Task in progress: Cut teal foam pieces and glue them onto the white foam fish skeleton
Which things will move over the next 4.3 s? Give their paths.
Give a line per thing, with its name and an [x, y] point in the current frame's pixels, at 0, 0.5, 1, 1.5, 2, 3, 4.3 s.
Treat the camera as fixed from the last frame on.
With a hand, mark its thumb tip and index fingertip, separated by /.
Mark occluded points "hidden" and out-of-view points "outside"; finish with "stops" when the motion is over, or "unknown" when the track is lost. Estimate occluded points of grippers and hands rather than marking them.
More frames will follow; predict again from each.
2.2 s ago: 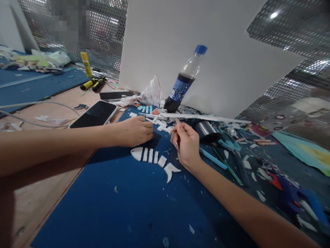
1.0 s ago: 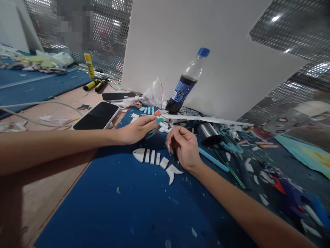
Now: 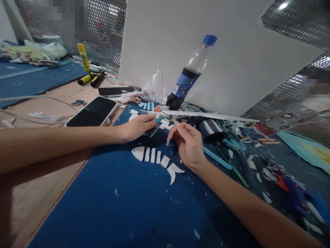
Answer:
left hand: [158, 121]/[154, 129] [160, 123]/[154, 131] [160, 124]/[154, 131] [159, 124]/[153, 132] [160, 124]/[154, 132] [162, 124]/[156, 130] [165, 117]/[161, 121]
right hand: [176, 124]/[174, 135] [168, 133]/[164, 146] [167, 133]/[164, 147] [168, 134]/[165, 147] [167, 134]/[165, 147] [168, 130]/[167, 145] [176, 125]/[169, 138]

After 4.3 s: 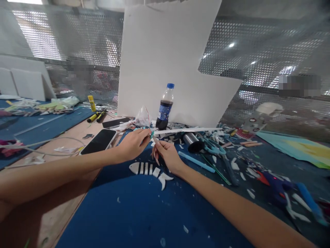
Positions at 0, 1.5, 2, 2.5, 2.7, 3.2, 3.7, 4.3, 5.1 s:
clear zip bag with red seal: [142, 117] [141, 122] [141, 120] [141, 118] [144, 121] [144, 122] [141, 120] [136, 118] [136, 118]
left hand: [149, 137]/[148, 140] [145, 121]/[145, 119] unknown
right hand: [156, 140]/[155, 151] [158, 138]/[158, 148] [157, 139]/[158, 149] [157, 140]/[157, 150] [157, 140]/[157, 150] [156, 139]/[157, 150] [157, 138]/[159, 150] [157, 139]/[158, 149] [172, 132]/[168, 144]

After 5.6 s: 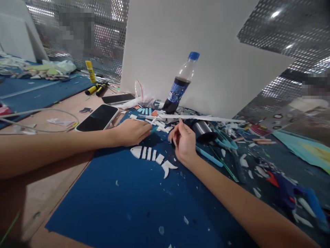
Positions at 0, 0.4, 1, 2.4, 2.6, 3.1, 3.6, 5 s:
white foam fish skeleton: [154, 156] [154, 156] [154, 156] [153, 164] stops
left hand: [149, 132]/[145, 132] [149, 133]/[144, 134] [147, 127]/[144, 131] [150, 134]/[144, 136] [149, 131]/[145, 135] [153, 126]/[149, 136] [152, 138]/[155, 137] [153, 139]/[144, 142]
right hand: [181, 120]/[175, 132] [178, 121]/[174, 133] [175, 122]/[172, 135] [165, 129]/[160, 142] [174, 120]/[169, 133] [177, 122]/[170, 133] [168, 134]/[164, 148] [160, 139]/[160, 152]

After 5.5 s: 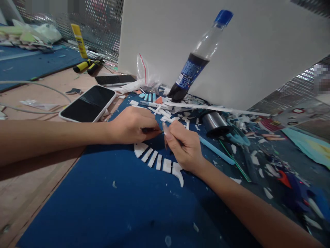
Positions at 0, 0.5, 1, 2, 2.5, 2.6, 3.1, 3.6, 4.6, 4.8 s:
left hand: [159, 129]/[153, 132] [159, 128]/[155, 128] [158, 125]/[151, 127] [161, 123]/[152, 123] [159, 118]/[149, 122] [159, 116]/[150, 120] [158, 110]/[150, 116] [162, 116]/[155, 117] [156, 117]/[161, 107] [157, 108]/[164, 101]
right hand: [167, 132]/[173, 150] [161, 129]/[171, 146] [162, 128]/[173, 145] [167, 128]/[178, 145] [169, 127]/[174, 145] [169, 127]/[173, 145] [171, 124]/[166, 141] [173, 120]/[168, 136] [184, 111]/[179, 125] [184, 111]/[179, 124]

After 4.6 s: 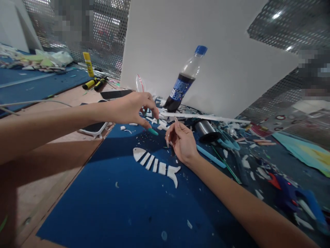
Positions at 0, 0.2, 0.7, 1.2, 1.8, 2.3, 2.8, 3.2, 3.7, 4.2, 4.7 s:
white foam fish skeleton: [155, 165] [155, 165] [155, 165] [155, 165] [155, 165] [155, 165] [155, 165] [155, 165] [155, 165] [155, 165] [147, 159]
left hand: [152, 126]/[156, 117] [153, 119]/[158, 113] [149, 109]/[160, 97] [148, 103]/[151, 102] [156, 134]/[152, 134] [155, 120]/[148, 129] [158, 131]/[149, 137] [147, 124]/[145, 123] [145, 136]/[143, 126] [145, 134]/[144, 135] [148, 129]/[144, 133]
right hand: [175, 120]/[172, 132] [175, 120]/[171, 132] [174, 120]/[170, 132] [171, 122]/[167, 134] [161, 129]/[158, 142] [176, 120]/[169, 130] [171, 127]/[164, 140] [171, 126]/[167, 137] [174, 123]/[171, 135] [175, 124]/[172, 138] [163, 127]/[164, 141]

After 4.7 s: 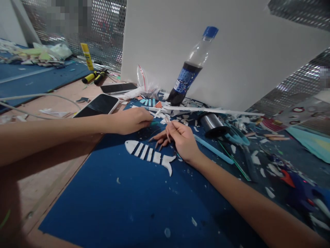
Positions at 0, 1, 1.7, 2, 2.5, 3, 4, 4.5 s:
white foam fish skeleton: [150, 154] [150, 154] [150, 154] [150, 154] [150, 154] [150, 154] [150, 154] [151, 168]
left hand: [150, 123]/[146, 128] [146, 122]/[145, 120] [148, 117]/[146, 116] [148, 118]/[146, 117] [151, 125]/[145, 121] [151, 127]/[149, 124] [156, 117]/[149, 126] [156, 124]/[150, 133]
right hand: [166, 121]/[168, 136] [173, 119]/[172, 133] [170, 117]/[170, 131] [182, 113]/[177, 127] [182, 113]/[179, 128] [182, 112]/[179, 129] [171, 123]/[168, 136] [175, 121]/[173, 134]

